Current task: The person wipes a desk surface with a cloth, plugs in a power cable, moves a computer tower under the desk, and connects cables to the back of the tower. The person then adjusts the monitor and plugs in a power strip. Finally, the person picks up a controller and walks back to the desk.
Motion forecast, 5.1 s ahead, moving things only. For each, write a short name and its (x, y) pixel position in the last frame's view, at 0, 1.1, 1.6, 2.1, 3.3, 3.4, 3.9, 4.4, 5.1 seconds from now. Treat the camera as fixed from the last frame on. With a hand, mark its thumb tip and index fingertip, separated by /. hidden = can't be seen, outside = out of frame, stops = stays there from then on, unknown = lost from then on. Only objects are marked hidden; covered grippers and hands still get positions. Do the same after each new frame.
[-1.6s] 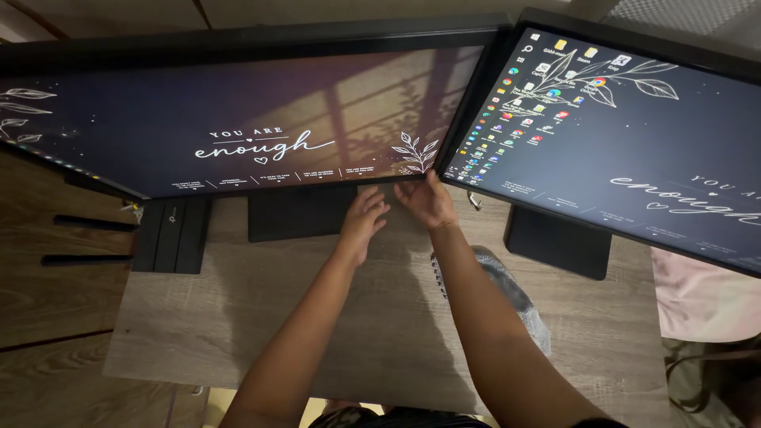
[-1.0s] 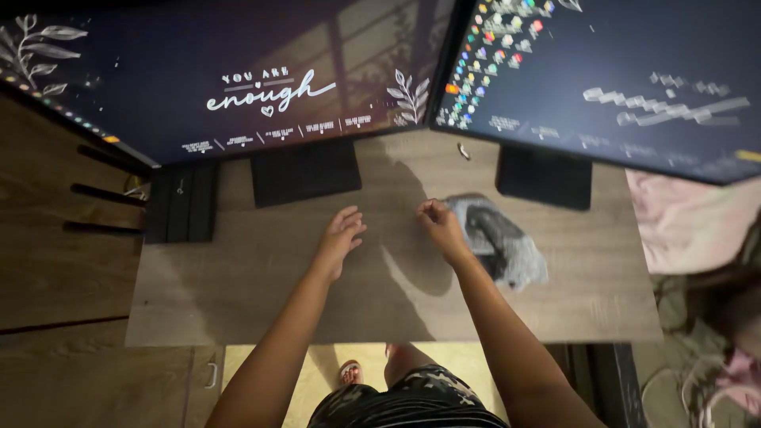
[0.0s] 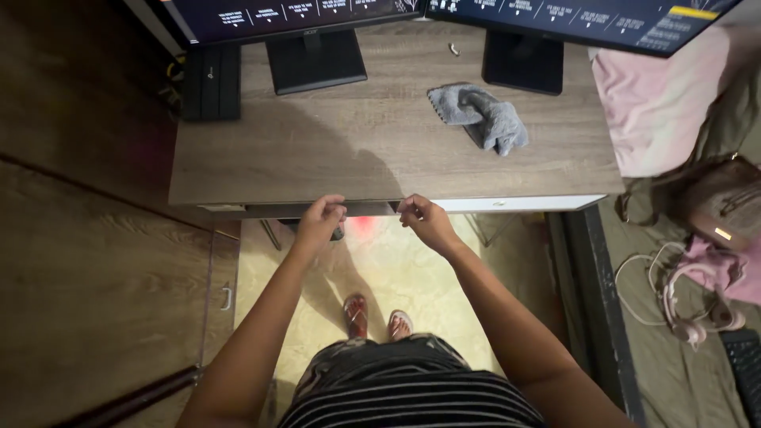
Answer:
left hand: (340, 209)/(343, 199) (338, 267)/(340, 255) (322, 273)/(324, 262) (309, 279)/(310, 262) (333, 265)/(333, 248) (338, 264)/(339, 247) (449, 255)/(455, 242) (624, 302)/(634, 300) outside
right hand: (406, 212)/(403, 209) (411, 267)/(406, 261) (384, 275)/(379, 271) (398, 275)/(393, 270) (403, 283)/(405, 283) (406, 283)/(407, 282) (498, 269)/(495, 268) (672, 354)/(668, 345) outside

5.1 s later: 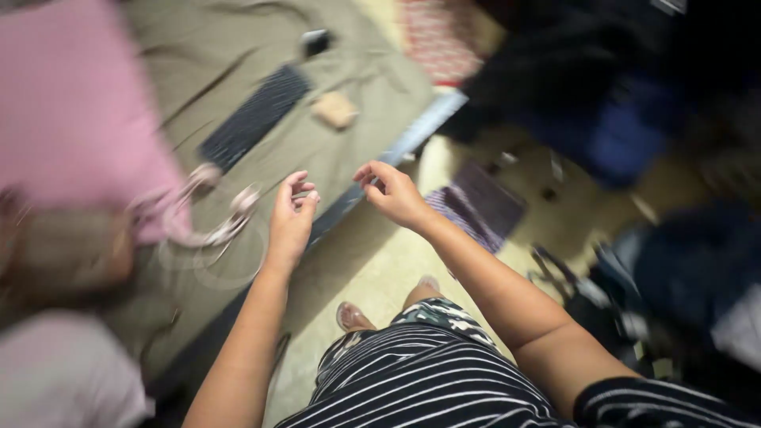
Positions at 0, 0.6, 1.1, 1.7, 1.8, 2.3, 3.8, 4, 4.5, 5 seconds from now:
black webcam with cable: hidden (618, 94) (618, 94) (618, 94) (618, 94) (608, 100) outside outside (692, 323) outside
left hand: (315, 197)/(306, 175) (571, 146)/(578, 133) (652, 97)/(659, 92) (671, 73)/(676, 65) (665, 75)/(666, 70) (621, 91)/(617, 85) outside outside (707, 320)/(710, 323) outside
right hand: (371, 188)/(361, 177) (625, 165)/(622, 159) (673, 121)/(674, 118) (677, 82)/(682, 79) (662, 82)/(667, 81) (592, 90)/(604, 93) outside outside (698, 344)/(714, 353) outside

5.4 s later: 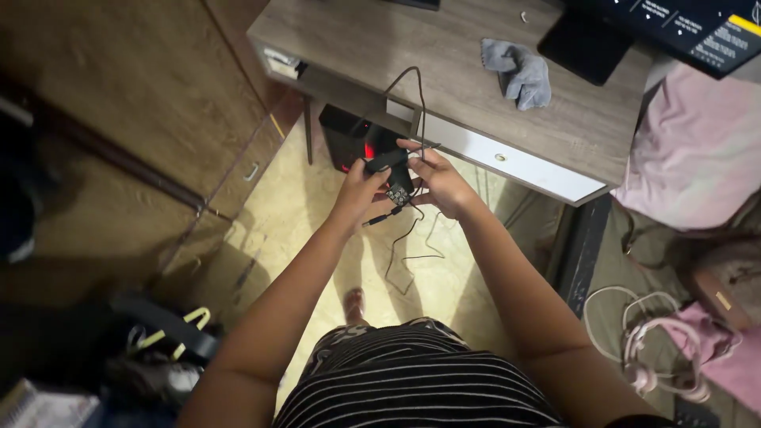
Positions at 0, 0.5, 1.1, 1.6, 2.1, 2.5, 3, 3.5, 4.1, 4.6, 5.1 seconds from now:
black webcam with cable: (394, 170) (364, 128) (381, 135) (369, 117) (380, 108) (374, 113) (367, 122) (375, 122) (377, 118) (384, 109) (388, 105)
left hand: (387, 169)/(384, 167) (351, 131)/(349, 124) (384, 133)/(381, 113) (363, 126)/(357, 119) (369, 102)/(372, 102) (374, 120)/(377, 117) (367, 120)/(378, 116) (374, 121)/(375, 114) (378, 119)/(376, 113) (382, 120)/(380, 101) (382, 110)/(374, 75)
right hand: (412, 158)/(399, 143) (424, 159)/(421, 149) (389, 124)/(387, 137) (383, 102)/(379, 113) (391, 96)/(383, 107) (387, 97)/(379, 108) (376, 107)/(367, 111) (386, 108)/(383, 112) (378, 114)/(380, 110) (398, 105)/(391, 95) (390, 129)/(404, 104)

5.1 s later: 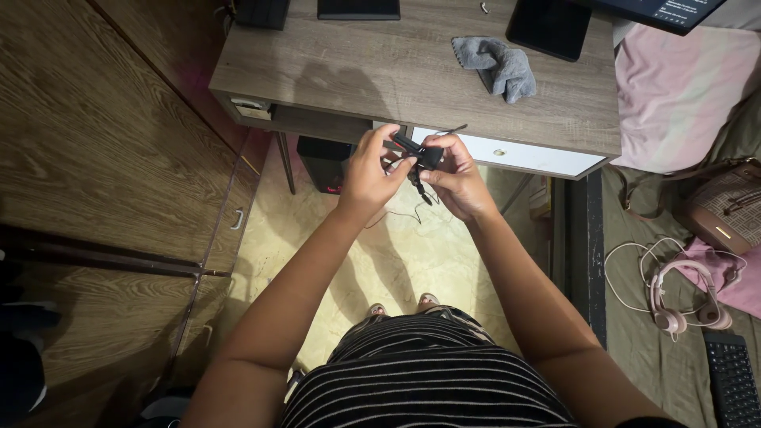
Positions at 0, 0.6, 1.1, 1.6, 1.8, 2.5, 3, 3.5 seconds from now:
black webcam with cable: (417, 152) (422, 171) (418, 164) (420, 162) (409, 172) (402, 122) outside outside
left hand: (412, 159)/(397, 125) (413, 180)/(413, 163) (396, 153)/(402, 151) (395, 153)/(391, 156) (374, 135)/(396, 144) (400, 151)/(402, 140) (346, 94)/(348, 105) outside
right hand: (422, 175)/(431, 146) (420, 187)/(420, 163) (412, 176)/(410, 155) (421, 167)/(421, 164) (420, 159)/(417, 170) (425, 102)/(408, 127) outside outside

